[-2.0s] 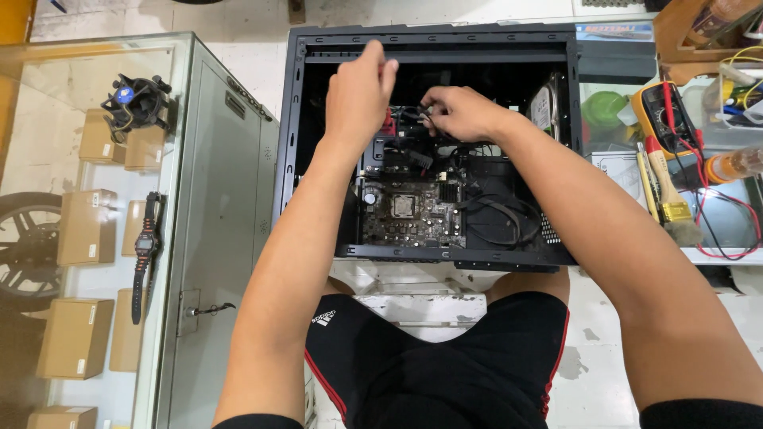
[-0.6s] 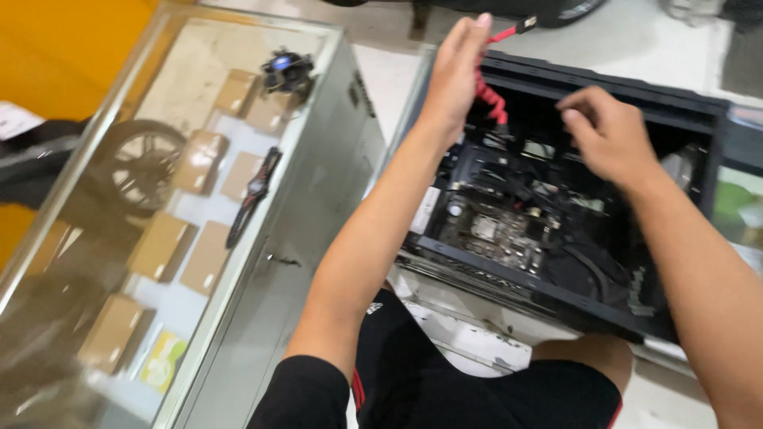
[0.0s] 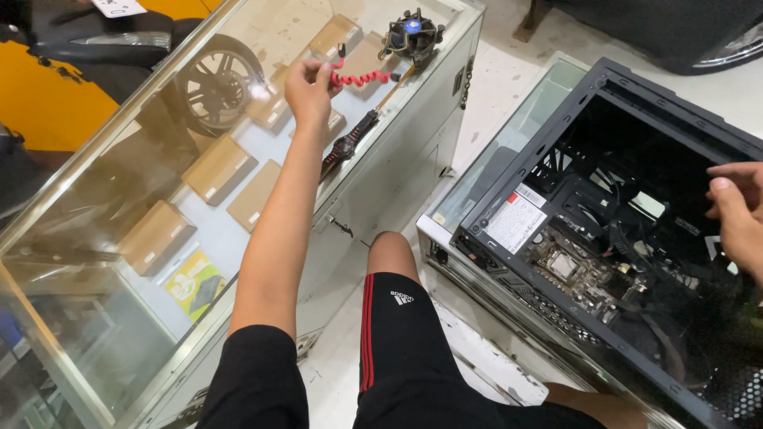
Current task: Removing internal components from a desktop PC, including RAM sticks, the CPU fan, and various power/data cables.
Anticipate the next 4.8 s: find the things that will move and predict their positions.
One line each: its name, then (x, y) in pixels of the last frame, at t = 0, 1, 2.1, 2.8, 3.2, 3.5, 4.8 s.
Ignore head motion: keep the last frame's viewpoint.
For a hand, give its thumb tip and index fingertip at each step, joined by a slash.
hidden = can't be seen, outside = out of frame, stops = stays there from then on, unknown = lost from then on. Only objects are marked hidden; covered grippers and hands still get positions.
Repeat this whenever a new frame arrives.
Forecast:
red coiled SATA cable: (354, 79) (374, 89) (374, 89) hidden hidden hidden hidden
black power cable bundle: (610, 226) (614, 225) (642, 235) (632, 234) (631, 238) (634, 239) (617, 243)
left hand: (323, 66)/(328, 70) (629, 228)/(639, 205) (649, 229)/(662, 222) (609, 208)/(644, 205) (613, 211)/(645, 203) (617, 210)/(644, 203) (603, 212)/(629, 199)
right hand: (718, 178)/(714, 170) (624, 269)/(646, 248) (723, 223)/(732, 214) (615, 312)/(631, 309) (613, 298)/(626, 313) (616, 298)/(632, 316) (615, 303)/(637, 324)

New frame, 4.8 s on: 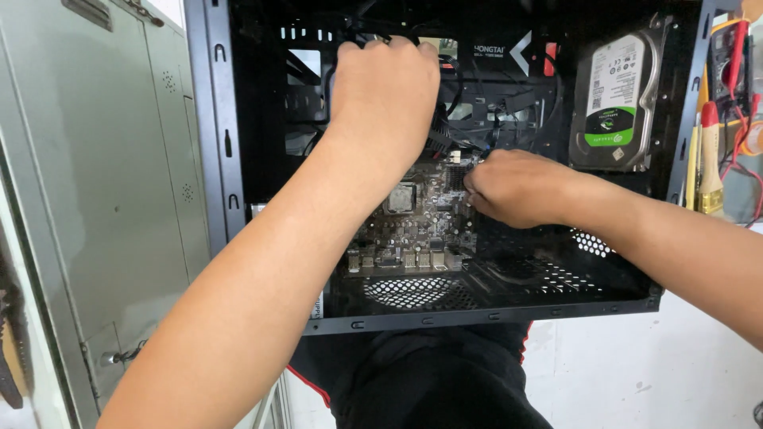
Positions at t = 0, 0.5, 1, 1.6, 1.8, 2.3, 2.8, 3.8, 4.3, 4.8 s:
black power cable bundle: (439, 107) (448, 93) (452, 136) (459, 131) (456, 130) (465, 117) (457, 94) (442, 104) (452, 102) (454, 104)
black cable with blue connector: hidden hidden (501, 112) (510, 101) (514, 96) (523, 93) (528, 104) (503, 76) (485, 122) (483, 121)
left hand: (399, 105)/(415, 66) (404, 102)/(419, 61) (484, 94)/(501, 108) (504, 95)/(494, 101) (509, 89)/(507, 87) (531, 79)/(531, 77) outside outside/(445, 25) outside/(447, 30) outside/(446, 38)
right hand: (471, 197)/(500, 205) (486, 186)/(510, 197) (519, 122)/(509, 115) (522, 113)/(520, 112) (527, 106)/(524, 104) (536, 97)/(537, 84) (542, 118)/(547, 90) (541, 111)/(540, 57) (481, 148)/(499, 127) (485, 148)/(485, 131)

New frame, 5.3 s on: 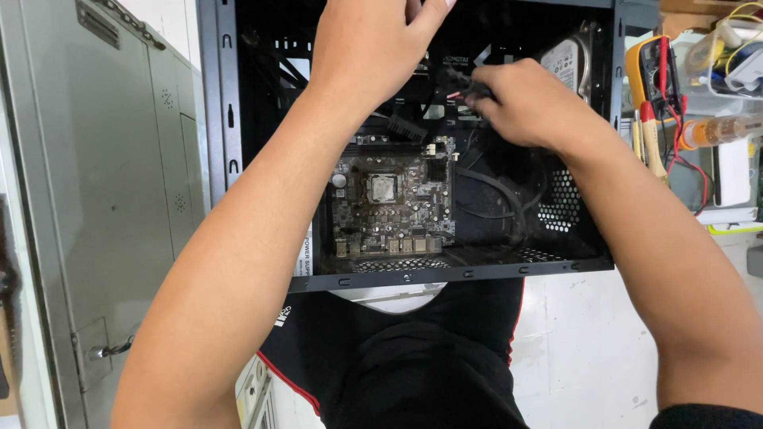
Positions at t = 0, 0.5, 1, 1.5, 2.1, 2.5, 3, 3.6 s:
black power cable bundle: (417, 91) (431, 99) (420, 87) (419, 79) (423, 90) (429, 91) (403, 108) (403, 108)
black cable with blue connector: (463, 86) (503, 18) (461, 76) (462, 113) stops
left hand: outside/(409, 35) (430, 79)/(453, 41) (419, 81)/(428, 52) (419, 72)/(429, 42) (416, 59)/(428, 39) (436, 39)/(438, 14) (279, 143)/(268, 100) (253, 299)/(203, 265)
right hand: (473, 100)/(482, 102) (532, 43)/(530, 32) (472, 99)/(499, 85) (465, 151)/(463, 150) (493, 135)/(471, 133) (560, 55)/(560, 30) (602, 284)/(612, 264) (590, 279)/(616, 255)

